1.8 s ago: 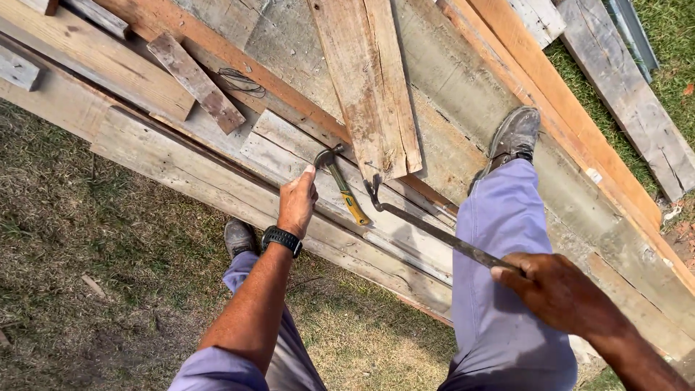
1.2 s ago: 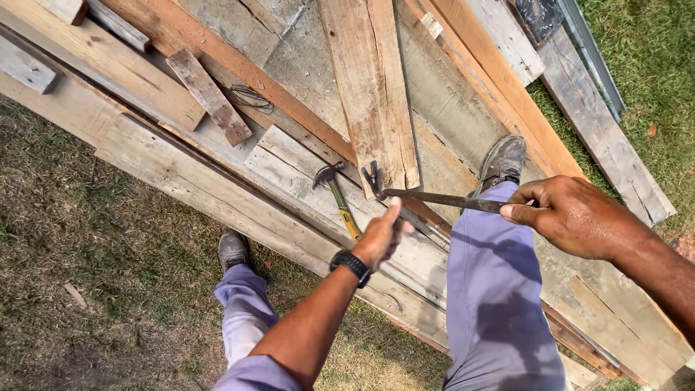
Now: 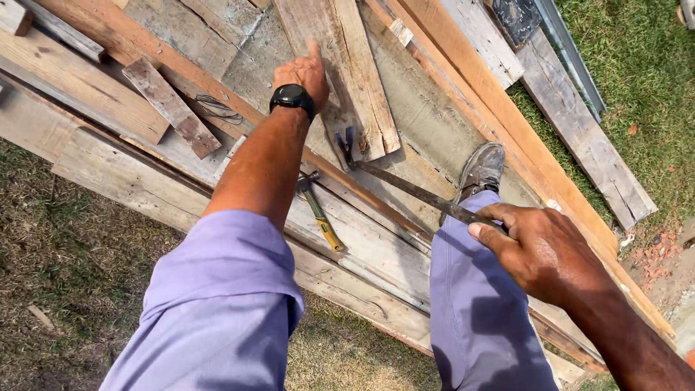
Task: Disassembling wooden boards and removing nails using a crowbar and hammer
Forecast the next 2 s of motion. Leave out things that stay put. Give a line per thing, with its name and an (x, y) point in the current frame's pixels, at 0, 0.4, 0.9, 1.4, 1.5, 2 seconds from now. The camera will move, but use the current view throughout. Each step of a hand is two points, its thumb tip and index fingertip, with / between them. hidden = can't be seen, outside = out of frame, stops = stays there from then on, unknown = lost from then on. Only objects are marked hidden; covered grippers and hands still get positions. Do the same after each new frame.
dark steel crowbar: (424, 195) (411, 202) (390, 215) (391, 221) (393, 222) (402, 226)
short wide cracked plank: (337, 65) (333, 56) (325, 51) (326, 48) (325, 45) (331, 38)
left hand: (317, 74)/(308, 35) (317, 64)/outside (321, 66)/outside (325, 68)/outside (323, 71)/outside (323, 68)/outside
right hand: (475, 226)/(478, 229) (459, 258)/(471, 242) (432, 292)/(445, 270) (432, 295)/(438, 284) (433, 297)/(437, 285) (439, 294)/(447, 291)

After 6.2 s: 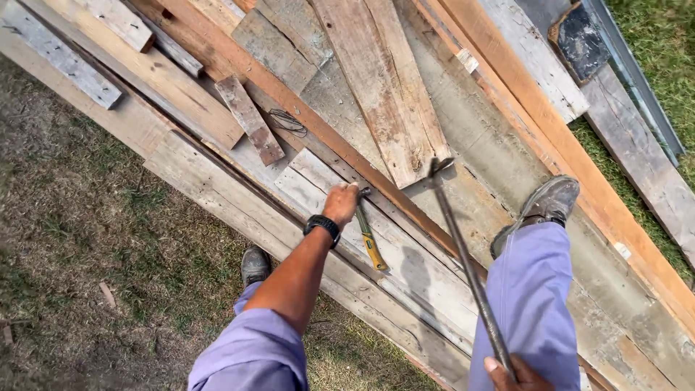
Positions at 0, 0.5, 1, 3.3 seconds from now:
dark steel crowbar: hidden (476, 234) (430, 292) outside
short wide cracked plank: (378, 81) (385, 89) (309, 104) outside
left hand: (355, 186)/(357, 199) (404, 190)/(374, 192) (264, 187)/(270, 168) outside

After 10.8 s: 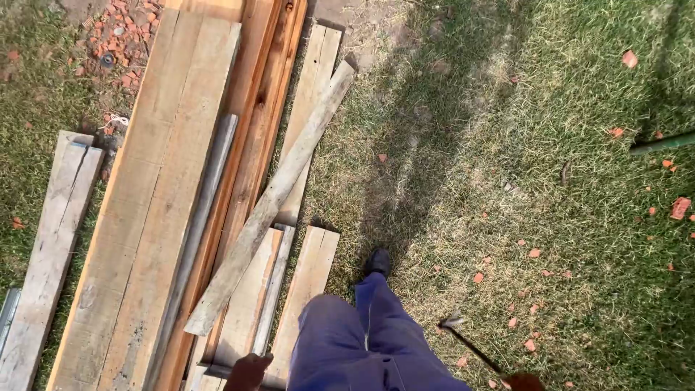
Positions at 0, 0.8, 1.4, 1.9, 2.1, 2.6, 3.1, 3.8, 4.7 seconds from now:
dark steel crowbar: (476, 351) (393, 91) (367, 64) (375, 63) (374, 62) (365, 69) (362, 62) (353, 71) (349, 79)
left hand: (266, 363)/(271, 353) (299, 141)/(288, 151) (343, 112)/(334, 119) (349, 111)/(341, 114) (350, 110)/(342, 113) (346, 109)/(338, 114) (388, 59)/(382, 83) (375, 82)/(373, 96) (363, 100)/(355, 111)
right hand: (494, 355)/(496, 368) (423, 100)/(423, 113) (387, 62)/(391, 71) (400, 58)/(401, 65) (400, 61)/(401, 68) (387, 75)/(392, 81) (383, 57)/(384, 77) (371, 53)/(375, 71) (357, 88)/(355, 106)

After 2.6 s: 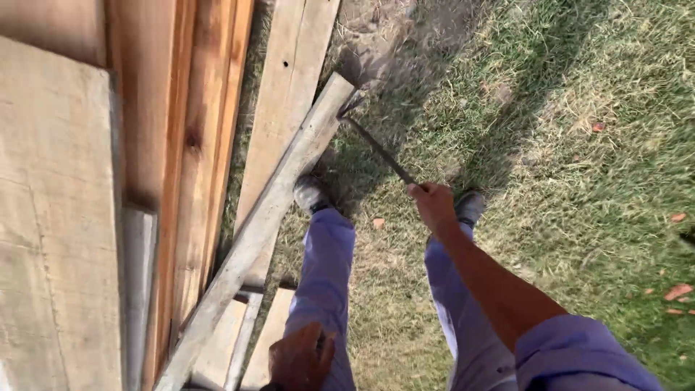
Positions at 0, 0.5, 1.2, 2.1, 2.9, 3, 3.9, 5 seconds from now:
dark steel crowbar: (380, 151) (377, 135) (360, 154) (350, 148) (391, 226) (413, 246) (493, 313) (358, 323)
left hand: (338, 325)/(325, 332) (424, 159)/(404, 170) (393, 180)/(385, 188) (368, 192)/(353, 207) (333, 188)/(342, 202) (328, 168)/(348, 174) (389, 309)/(389, 328) (352, 312)/(362, 315)
right hand: (415, 180)/(421, 196) (417, 164)/(410, 178) (396, 173)/(397, 174) (361, 205)/(355, 225) (410, 300)/(411, 299) (447, 333)/(450, 330) (561, 375)/(571, 361) (301, 289)/(291, 256)

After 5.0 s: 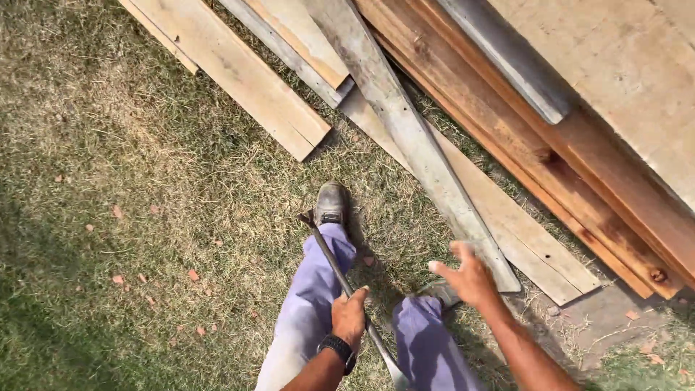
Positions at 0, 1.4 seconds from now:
dark steel crowbar: (347, 289) (349, 249)
long narrow gray board: (407, 128) (379, 129)
left hand: (366, 289)/(364, 302) (375, 270)/(373, 280)
right hand: (430, 266)/(449, 248) (446, 234)/(452, 221)

